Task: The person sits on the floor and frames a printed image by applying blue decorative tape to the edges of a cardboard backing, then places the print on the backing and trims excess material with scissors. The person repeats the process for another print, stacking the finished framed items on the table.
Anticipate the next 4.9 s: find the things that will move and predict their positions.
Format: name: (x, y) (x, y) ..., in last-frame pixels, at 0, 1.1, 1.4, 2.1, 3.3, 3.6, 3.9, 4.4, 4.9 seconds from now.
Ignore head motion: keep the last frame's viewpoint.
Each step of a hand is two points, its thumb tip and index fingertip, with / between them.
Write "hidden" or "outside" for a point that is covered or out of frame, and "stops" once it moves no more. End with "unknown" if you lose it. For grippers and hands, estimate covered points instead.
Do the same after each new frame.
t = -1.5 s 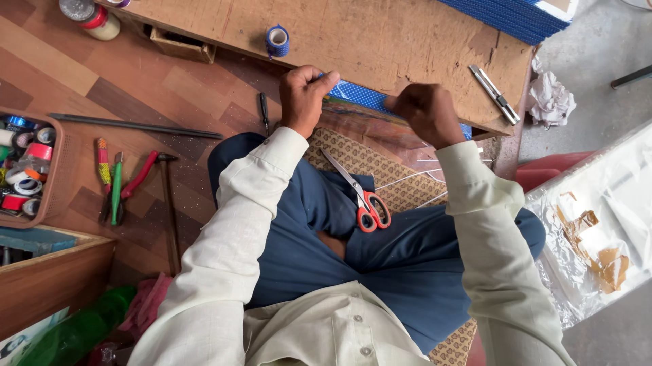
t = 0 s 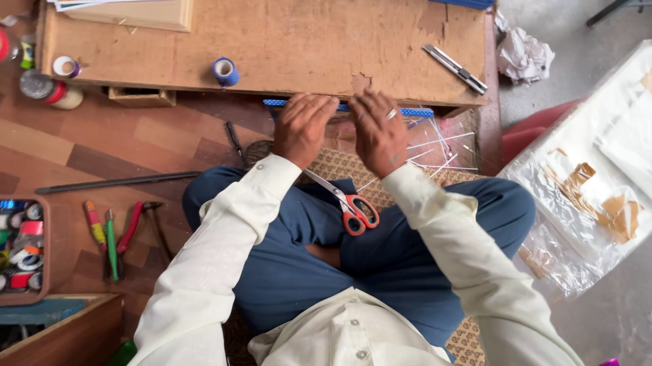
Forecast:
colorful deity picture with blue taped border: (346, 114) (348, 118) (348, 117) (346, 113) (340, 147) (333, 139) (342, 133) (334, 91) (327, 67)
left hand: (325, 108)/(333, 97) (298, 98)/(277, 83) (291, 88)/(275, 87) (276, 92)/(268, 82) (311, 33)/(303, 38) (266, 24)/(267, 37) (263, 28)/(266, 39) (261, 26)/(259, 43) (273, 105)/(274, 104)
right hand: (356, 111)/(354, 98) (414, 107)/(419, 100) (413, 107)/(418, 99) (405, 103)/(413, 93) (371, 105)/(375, 96) (426, 111)/(423, 111) (437, 107)/(432, 111) (413, 129)/(402, 134) (391, 103)/(384, 104)

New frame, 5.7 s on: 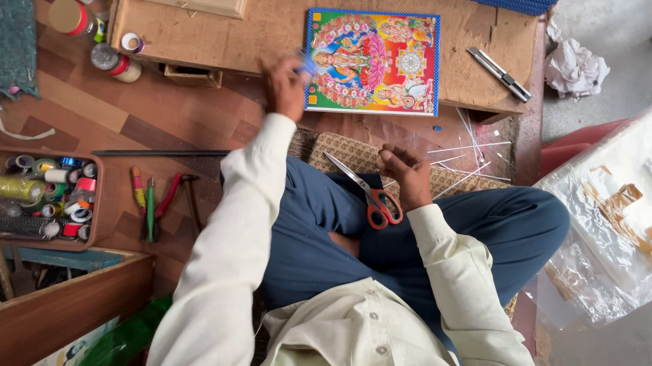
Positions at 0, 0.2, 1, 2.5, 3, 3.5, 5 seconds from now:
colorful deity picture with blue taped border: (372, 63) (372, 63) (372, 63) (373, 82) (374, 81) stops
blue dotted tape roll: (305, 67) (365, 137) (374, 147) (290, 118) (291, 118) (291, 117) hidden
left hand: (312, 73)/(305, 66) (356, 146)/(359, 135) (379, 161)/(369, 153) (305, 122)/(300, 117) (306, 122)/(301, 117) (307, 122)/(301, 117) (310, 115)/(303, 115)
right hand: (387, 154)/(385, 147) (399, 143)/(388, 135) (383, 145)/(384, 147) (442, 125)/(441, 132) (443, 125)/(443, 132) (443, 125)/(443, 133) (443, 122)/(444, 120)

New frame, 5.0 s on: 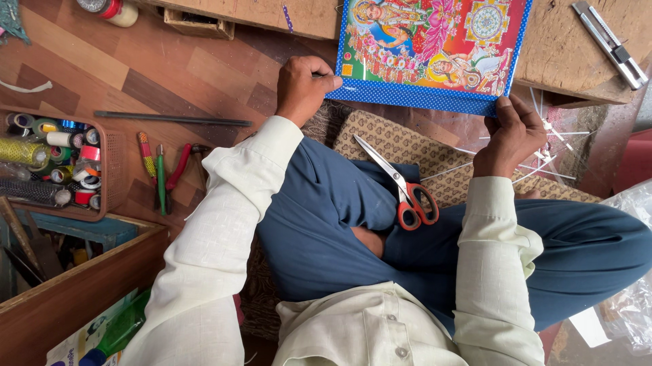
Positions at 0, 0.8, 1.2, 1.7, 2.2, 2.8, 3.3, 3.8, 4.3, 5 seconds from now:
colorful deity picture with blue taped border: (432, 37) (424, 39) (428, 34) (444, 27) (453, 21) stops
blue dotted tape roll: hidden (314, 94) (318, 95) (349, 101) (358, 101) (357, 99) (360, 99) (358, 98) (352, 74) outside
orange-handled scissors: (402, 186) (402, 186) (402, 186) (404, 185) (406, 184) (406, 188) (377, 161) (377, 154) (377, 173) (396, 194)
left hand: (339, 80)/(331, 79) (332, 82)/(328, 81) (335, 81)/(333, 81) (358, 85)/(358, 88) (374, 83)/(373, 81) (371, 82)/(371, 82) (368, 83)/(371, 81) (367, 84)/(373, 76) (349, 58)/(353, 55) outside
right hand: (506, 99)/(507, 96) (508, 99)/(502, 95) (514, 84)/(512, 88) (369, 76)/(395, 68) (416, 222)/(418, 208) (404, 205)/(414, 180) (375, 169)/(368, 168) (369, 164)/(366, 156) (371, 191)/(373, 166) (453, 65)/(437, 59)

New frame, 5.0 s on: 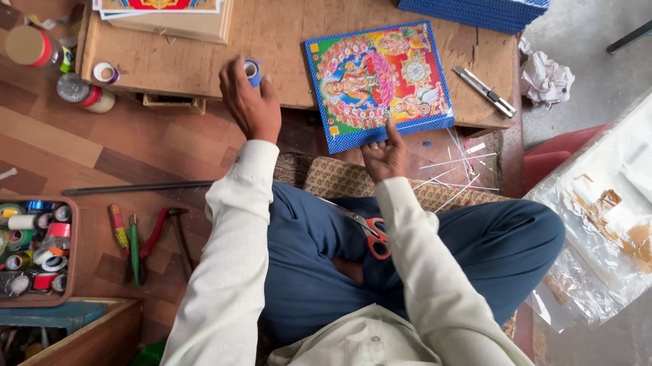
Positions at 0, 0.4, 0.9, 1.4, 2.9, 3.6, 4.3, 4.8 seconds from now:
colorful deity picture with blue taped border: (379, 85) (406, 85) (376, 137) (396, 141) (384, 146) (377, 145) (395, 149) (389, 151)
left hand: (267, 79)/(239, 55) (311, 95)/(292, 72) (305, 124)/(292, 87) (391, 136)/(388, 119) (362, 89)/(339, 80) (319, 111)/(313, 124) (323, 113)/(318, 120) (305, 113)/(303, 110)
right hand: (389, 116)/(376, 114) (414, 119)/(422, 117) (404, 124)/(398, 120) (434, 147)/(441, 132) (393, 164)/(398, 141) (389, 161)/(395, 140) (349, 140)/(348, 129) (351, 143)/(350, 131)

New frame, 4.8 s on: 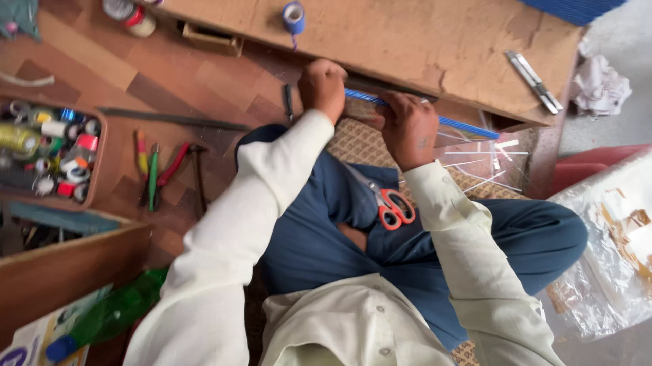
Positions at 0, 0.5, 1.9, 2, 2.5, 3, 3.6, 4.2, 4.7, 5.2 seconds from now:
colorful deity picture with blue taped border: (418, 120) (400, 114) (426, 163) (420, 164) (408, 137) (408, 147) (449, 107) (473, 88) (464, 95) outside
left hand: (339, 70)/(339, 67) (363, 93)/(364, 92) (369, 56)/(369, 82) (365, 58)/(368, 79) (329, 51)/(334, 70) (337, 53)/(346, 69) (367, 114)/(379, 114) (340, 103)/(382, 111) (365, 119)/(375, 109) (422, 4)/outside
right hand: (380, 108)/(382, 95) (418, 114)/(419, 102) (558, 109)/(536, 129) (549, 110)/(531, 132) (500, 162)/(501, 145) (482, 163)/(473, 168) (517, 164)/(499, 157) (547, 160)/(531, 143) (537, 155)/(516, 144) (584, 45)/(584, 32)

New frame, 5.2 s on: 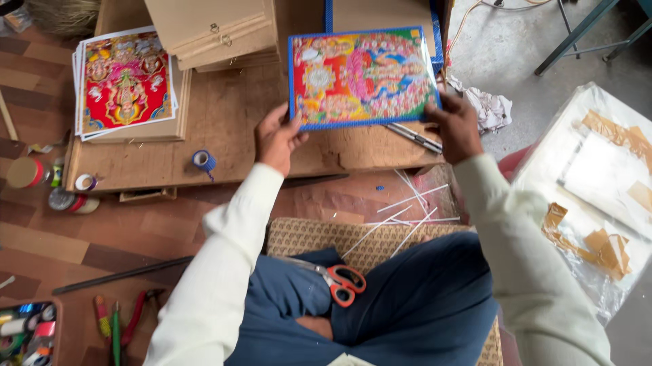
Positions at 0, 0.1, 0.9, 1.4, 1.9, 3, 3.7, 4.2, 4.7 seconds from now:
colorful deity picture with blue taped border: (363, 78) (370, 52) (355, 154) (368, 23) (381, 20) (382, 25) (350, 23) stops
stack of blue-edged frames: (383, 15) (383, 15) (383, 15) (383, 15) (383, 15) (382, 31) (353, 37) stops
left hand: (297, 118)/(295, 102) (310, 89)/(306, 77) (315, 102)/(336, 111) (325, 49)/(323, 43) (344, 68)/(324, 32) (337, 57)/(331, 72) (307, 58)/(303, 66) (258, 129)/(248, 124) (179, 36)/(175, 57)
right hand: (428, 103)/(425, 93) (430, 78)/(430, 70) (428, 109)/(403, 112) (415, 38)/(409, 49) (429, 74)/(450, 55) (438, 48)/(430, 55) (408, 40)/(400, 57) (345, 203)/(339, 190) (323, 229)/(319, 214)

